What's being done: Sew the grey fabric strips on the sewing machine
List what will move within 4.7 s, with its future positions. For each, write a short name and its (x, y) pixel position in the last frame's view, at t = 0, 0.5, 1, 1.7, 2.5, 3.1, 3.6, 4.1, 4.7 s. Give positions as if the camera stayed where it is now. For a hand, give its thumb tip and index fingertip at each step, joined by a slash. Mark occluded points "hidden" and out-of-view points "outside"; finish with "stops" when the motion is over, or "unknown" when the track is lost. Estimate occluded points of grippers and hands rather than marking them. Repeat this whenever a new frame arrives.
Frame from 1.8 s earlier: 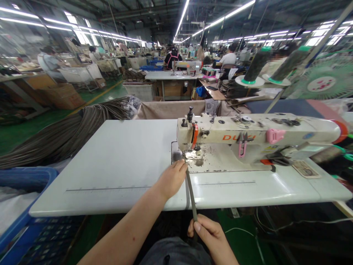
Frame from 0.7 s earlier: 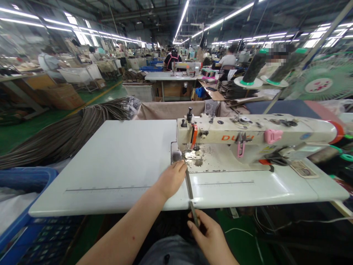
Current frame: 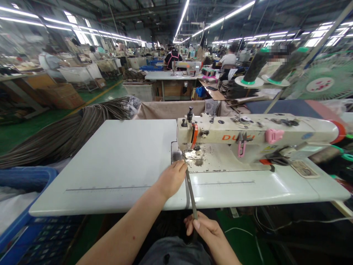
right hand: (193, 218)/(189, 237) (191, 222)/(188, 240) (190, 224)/(188, 226) (193, 222)/(190, 235) (194, 221)/(191, 238) (190, 224)/(188, 226) (193, 219)/(186, 210) (192, 222)/(188, 237) (192, 223)/(188, 240)

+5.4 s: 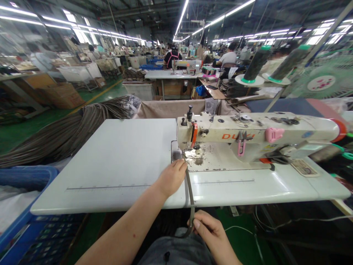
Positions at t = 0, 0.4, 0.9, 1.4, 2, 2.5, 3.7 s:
right hand: (194, 219)/(191, 229) (194, 225)/(188, 239) (194, 224)/(190, 240) (194, 221)/(190, 237) (193, 216)/(187, 218) (194, 219)/(191, 233) (192, 212)/(187, 202)

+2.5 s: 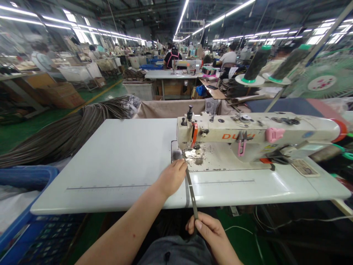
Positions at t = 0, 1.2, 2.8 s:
grey fabric strip: (191, 191) (189, 191) (189, 181)
right hand: (194, 219)/(191, 234) (192, 212)/(187, 203) (169, 214)/(170, 210)

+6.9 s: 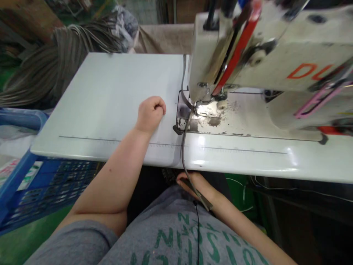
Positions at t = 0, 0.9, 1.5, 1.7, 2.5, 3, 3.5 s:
grey fabric strip: (184, 144) (196, 144) (197, 138) (197, 137) (198, 138) (201, 140) (204, 142)
left hand: (157, 110)/(164, 112) (178, 120)/(189, 112) (186, 128)/(199, 122) (186, 127)/(199, 122) (190, 129)/(197, 128) (192, 130)/(197, 126) (192, 134)/(198, 123)
right hand: (176, 179)/(176, 179) (196, 169)/(201, 152) (195, 156)/(197, 142) (196, 155)/(198, 142) (196, 151)/(197, 138) (195, 150)/(200, 138) (194, 148)/(202, 137)

